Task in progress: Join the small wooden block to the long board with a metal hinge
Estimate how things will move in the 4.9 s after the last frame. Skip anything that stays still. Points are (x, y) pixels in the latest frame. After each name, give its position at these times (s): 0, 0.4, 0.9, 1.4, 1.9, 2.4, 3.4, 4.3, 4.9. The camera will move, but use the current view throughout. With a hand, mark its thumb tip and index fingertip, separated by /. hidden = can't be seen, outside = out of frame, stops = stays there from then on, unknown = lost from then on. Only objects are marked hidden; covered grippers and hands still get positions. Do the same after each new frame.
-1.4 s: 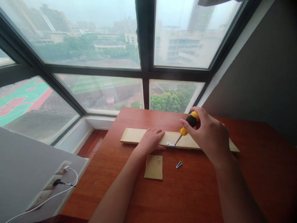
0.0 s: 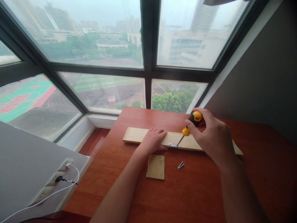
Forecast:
yellow and black screwdriver: (189, 127) (186, 126) (185, 127) (186, 127) (185, 127) (183, 130) (180, 129) stops
right hand: (188, 122)/(193, 111) (187, 122)/(191, 110) (184, 122)/(189, 111) (186, 122)/(191, 110) (185, 122)/(190, 111) (185, 127)/(183, 111) (182, 125)/(182, 109) (185, 125)/(181, 110) (179, 125)/(181, 110)

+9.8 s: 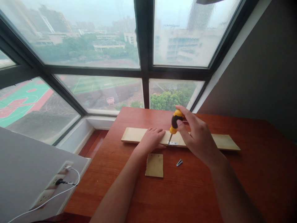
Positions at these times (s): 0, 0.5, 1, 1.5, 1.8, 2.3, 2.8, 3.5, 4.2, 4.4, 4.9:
yellow and black screwdriver: (174, 126) (175, 127) (173, 128) (178, 131) (198, 121) (188, 144) (183, 151) (179, 154) (178, 152) (181, 147) (181, 145)
small wooden block: (155, 165) (155, 165) (155, 165) (155, 165) (155, 165) (155, 165) (155, 165) (154, 163) (159, 159) stops
silver screw: (179, 162) (179, 162) (179, 162) (179, 162) (179, 162) (179, 162) (179, 162) (179, 162) (177, 156) (178, 151) (178, 145)
left hand: (165, 148)/(167, 134) (165, 148)/(167, 134) (165, 147)/(167, 134) (165, 148)/(167, 134) (164, 149)/(166, 134) (164, 148)/(165, 133) (158, 144)/(159, 135) (153, 173)/(151, 153) (158, 168)/(155, 147) (157, 162)/(155, 143) (158, 156)/(158, 149)
right hand: (179, 122)/(175, 107) (179, 122)/(176, 107) (176, 127)/(172, 110) (172, 126)/(180, 119) (210, 110)/(214, 114) (186, 149)/(184, 146) (181, 157)/(178, 156) (178, 159)/(180, 160) (178, 155)/(178, 156) (179, 150)/(179, 152) (180, 146)/(180, 148)

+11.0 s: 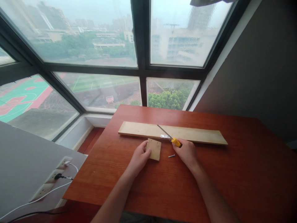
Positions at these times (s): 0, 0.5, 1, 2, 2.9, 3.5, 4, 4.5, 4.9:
yellow and black screwdriver: (176, 142) (176, 141) (177, 142) (180, 139) (168, 135) (170, 137) (177, 153) (183, 150) (181, 133)
small wooden block: (154, 150) (154, 150) (154, 150) (165, 148) stops
silver screw: (172, 156) (172, 156) (172, 156) (172, 156) hidden hidden hidden (178, 154) (174, 139)
left hand: (154, 149)/(154, 141) (154, 149)/(154, 141) (154, 149)/(154, 141) (166, 150)/(168, 143) stops
right hand: (174, 143)/(175, 146) (174, 143)/(175, 146) (174, 143)/(175, 145) (175, 141)/(175, 142) (165, 138)/(165, 140) (167, 139)/(168, 142) (176, 157)/(176, 157) (181, 154)/(181, 156) (175, 137)/(175, 140)

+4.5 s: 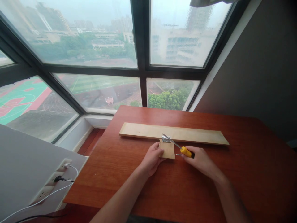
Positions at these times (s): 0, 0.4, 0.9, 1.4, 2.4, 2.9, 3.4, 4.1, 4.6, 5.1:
yellow and black screwdriver: (185, 151) (182, 134) (175, 134) (174, 136) (176, 133) (191, 132) (191, 140) (190, 141) (176, 134) (175, 136)
silver screw: (179, 155) (175, 140) (169, 140) (169, 141) hidden hidden hidden hidden hidden hidden
right hand: (182, 155)/(182, 156) (176, 137)/(176, 140) (170, 138)/(171, 142) (170, 139)/(171, 141) (179, 140)/(176, 132) (194, 131)/(196, 125) (195, 135)/(197, 135) (194, 135)/(196, 137) (176, 135)/(174, 130) (177, 136)/(178, 136)

